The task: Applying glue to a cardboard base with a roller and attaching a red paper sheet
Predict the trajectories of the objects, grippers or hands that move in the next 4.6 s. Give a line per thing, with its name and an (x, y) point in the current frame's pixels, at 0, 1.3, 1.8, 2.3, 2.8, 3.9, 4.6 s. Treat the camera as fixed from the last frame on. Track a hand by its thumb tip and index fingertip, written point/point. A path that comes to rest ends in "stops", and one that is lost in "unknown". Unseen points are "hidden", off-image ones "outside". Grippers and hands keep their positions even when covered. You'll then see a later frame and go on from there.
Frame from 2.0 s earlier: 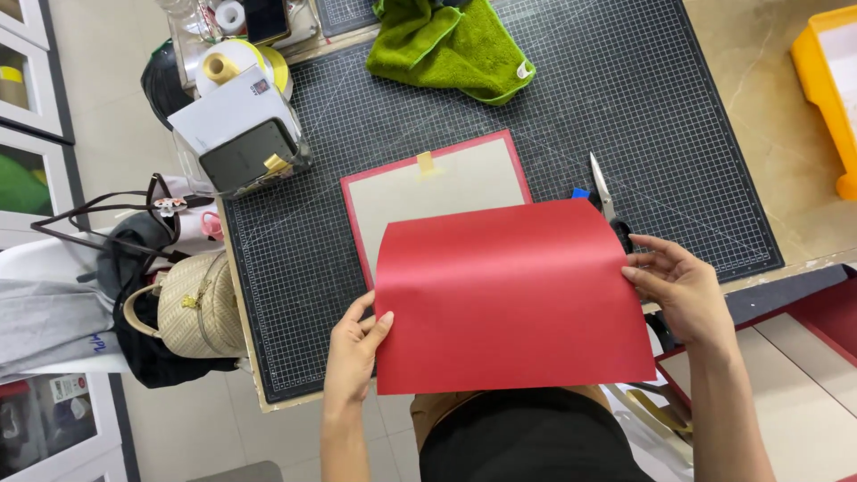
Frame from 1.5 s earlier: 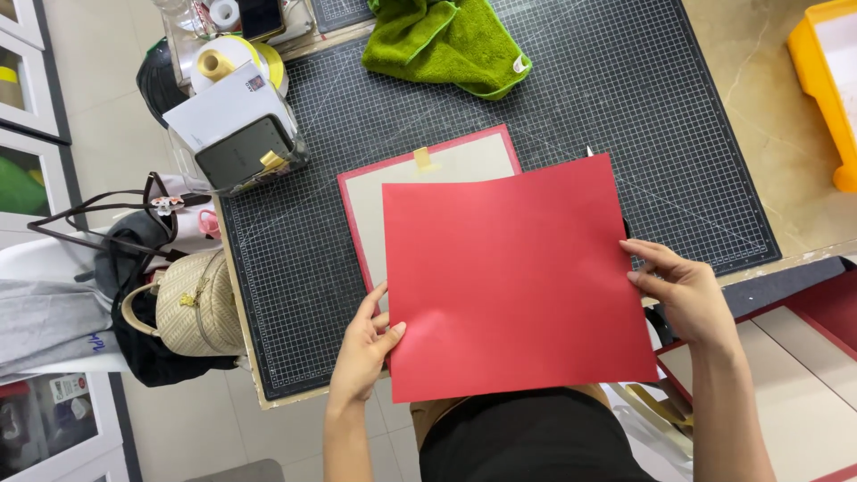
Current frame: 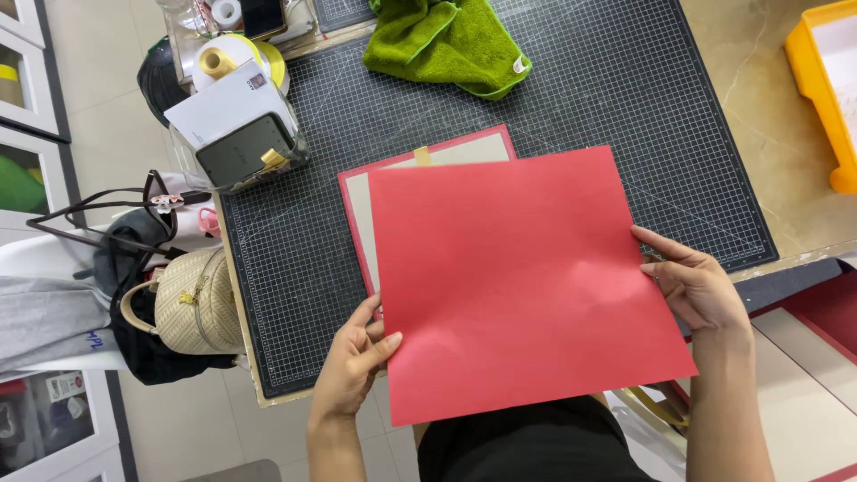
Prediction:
red paper sheet: (516, 281) (512, 260) (499, 261) (501, 268) (502, 266) (613, 272) (523, 291)
left hand: (400, 337)/(389, 291) (386, 326)/(384, 284) (384, 327)/(384, 284) (389, 323)/(387, 287) (392, 327)/(389, 292) (483, 276)/(496, 270) (376, 283)/(371, 260)
right hand: (645, 271)/(635, 228) (652, 254)/(644, 205) (636, 252)/(631, 205) (625, 253)/(620, 207) (623, 258)/(617, 214) (715, 235)/(672, 227) (652, 306)/(645, 216)

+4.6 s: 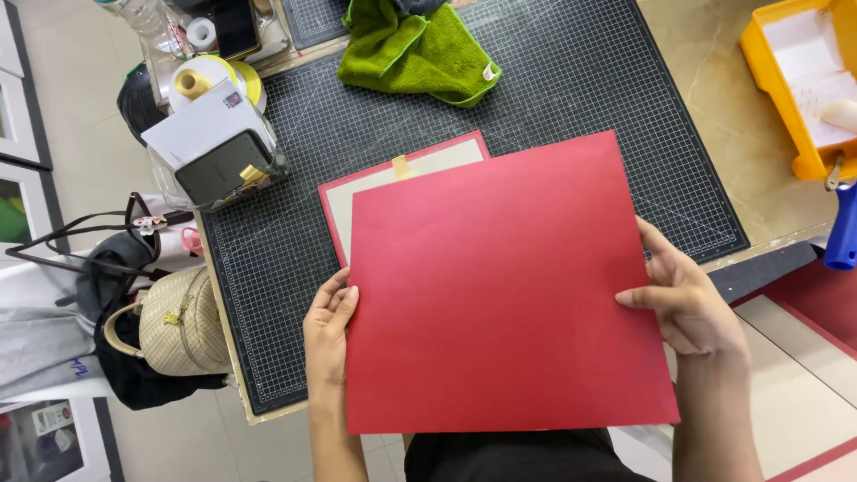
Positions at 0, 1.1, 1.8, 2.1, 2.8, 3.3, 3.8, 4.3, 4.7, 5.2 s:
red paper sheet: (498, 292) (475, 286) (444, 255) (431, 238) stops
left hand: (355, 292)/(350, 271) (347, 306)/(337, 282) (347, 282)/(334, 267) (339, 265)/(331, 242) (343, 263)/(333, 243) (344, 263)/(334, 244) (339, 255)/(337, 251) (338, 253)/(343, 259) (333, 249)/(339, 258) (332, 249)/(338, 260)
right hand: (619, 299)/(609, 213) (589, 265)/(578, 222) (530, 216)/(525, 195) (512, 200)/(505, 181) (507, 198)/(502, 179) (505, 196)/(503, 179) (499, 186)/(504, 182) (498, 180)/(503, 185) stops

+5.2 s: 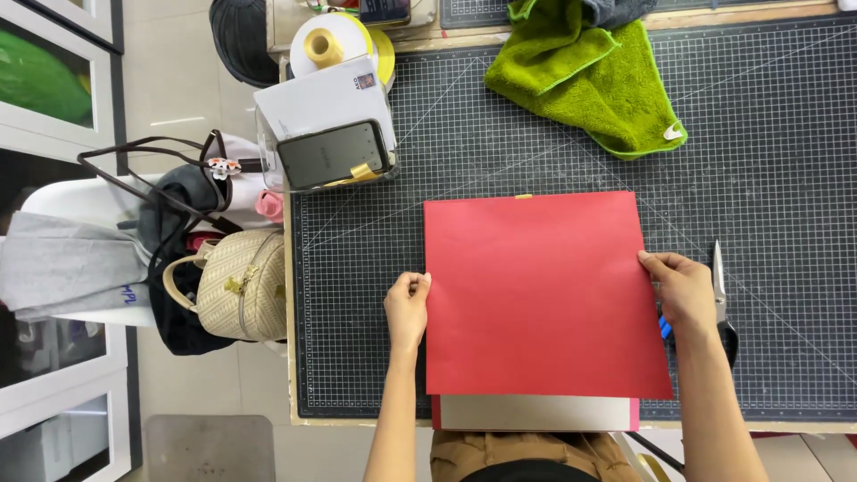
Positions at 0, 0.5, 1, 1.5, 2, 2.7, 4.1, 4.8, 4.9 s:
left hand: (427, 275)/(430, 289) (427, 274)/(430, 287) (429, 276)/(430, 278) (430, 278)/(433, 283) (430, 267)/(428, 270) (428, 222)/(426, 226) stops
right hand: (641, 252)/(639, 261) (640, 251)/(639, 260) (636, 253)/(636, 257) (642, 249)/(642, 254) (637, 238)/(638, 245) (627, 207)/(632, 210) stops

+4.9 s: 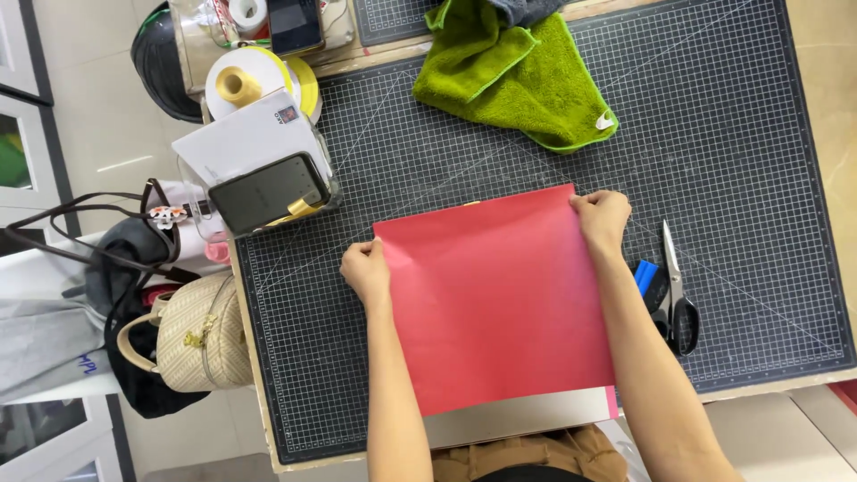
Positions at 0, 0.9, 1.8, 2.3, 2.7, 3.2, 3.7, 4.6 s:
left hand: (378, 242)/(378, 247) (379, 243)/(378, 247) (379, 244)/(380, 249) (380, 243)/(379, 248) (380, 244)/(372, 244) (463, 255)/(434, 224) (477, 311)/(453, 281) (516, 444)/(534, 425)
right hand: (574, 199)/(576, 203) (577, 199)/(579, 204) (576, 199)/(577, 204) (576, 199)/(578, 203) (566, 201)/(574, 196) (523, 237)/(531, 206) (514, 302)/(532, 272) (627, 267)/(673, 262)

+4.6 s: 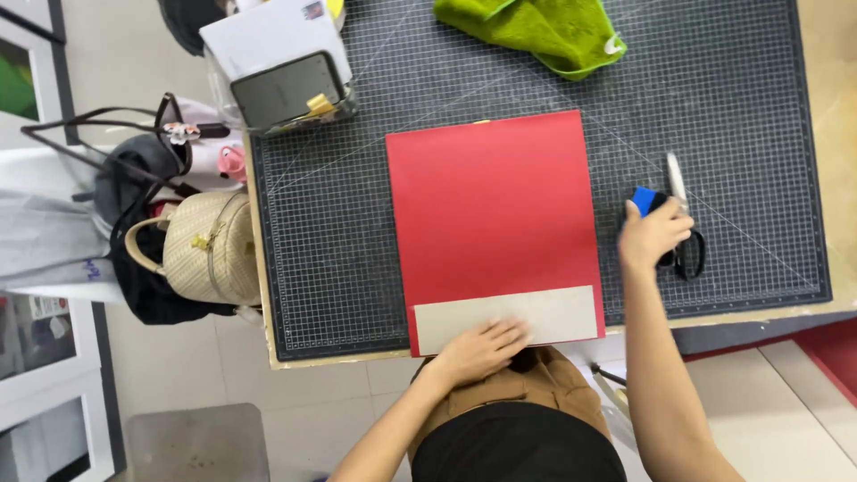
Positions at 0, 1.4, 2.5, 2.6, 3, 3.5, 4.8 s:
blue and black squeegee: (648, 205) (450, 169) (462, 194) (464, 154) (459, 149) (410, 137) (398, 234)
right hand: (628, 205)/(672, 198) (461, 176)/(444, 160) (462, 193)/(458, 171) (464, 167)/(461, 143) (472, 165)/(460, 140) (415, 153)/(406, 128) (405, 241)/(395, 239)

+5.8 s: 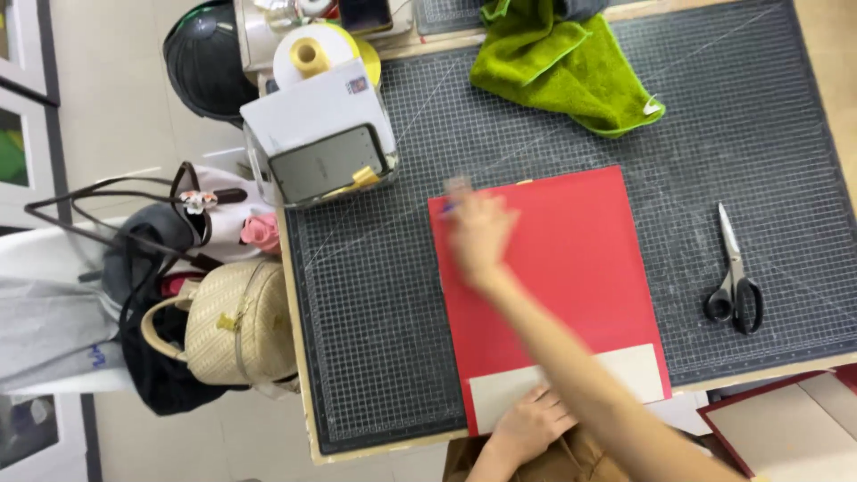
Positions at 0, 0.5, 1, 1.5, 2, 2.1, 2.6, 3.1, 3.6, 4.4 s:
blue and black squeegee: (450, 209) (416, 195) (440, 202) (492, 185) (563, 164) (622, 158) (559, 237) (525, 253) (529, 195) (582, 187)
left hand: (565, 419)/(577, 414) (556, 421)/(561, 419) (566, 411)/(581, 392) (562, 419)/(574, 412) (570, 412)/(590, 401) (569, 412)/(590, 398) (567, 414)/(593, 401) (560, 415)/(586, 404) stops
right hand: (464, 215)/(468, 179) (423, 195)/(427, 163) (449, 207)/(454, 173) (501, 197)/(509, 169) (567, 176)/(577, 142) (609, 157)/(635, 138) (597, 243)/(591, 220) (548, 247)/(526, 232) (537, 199)/(525, 183) (603, 198)/(578, 180)

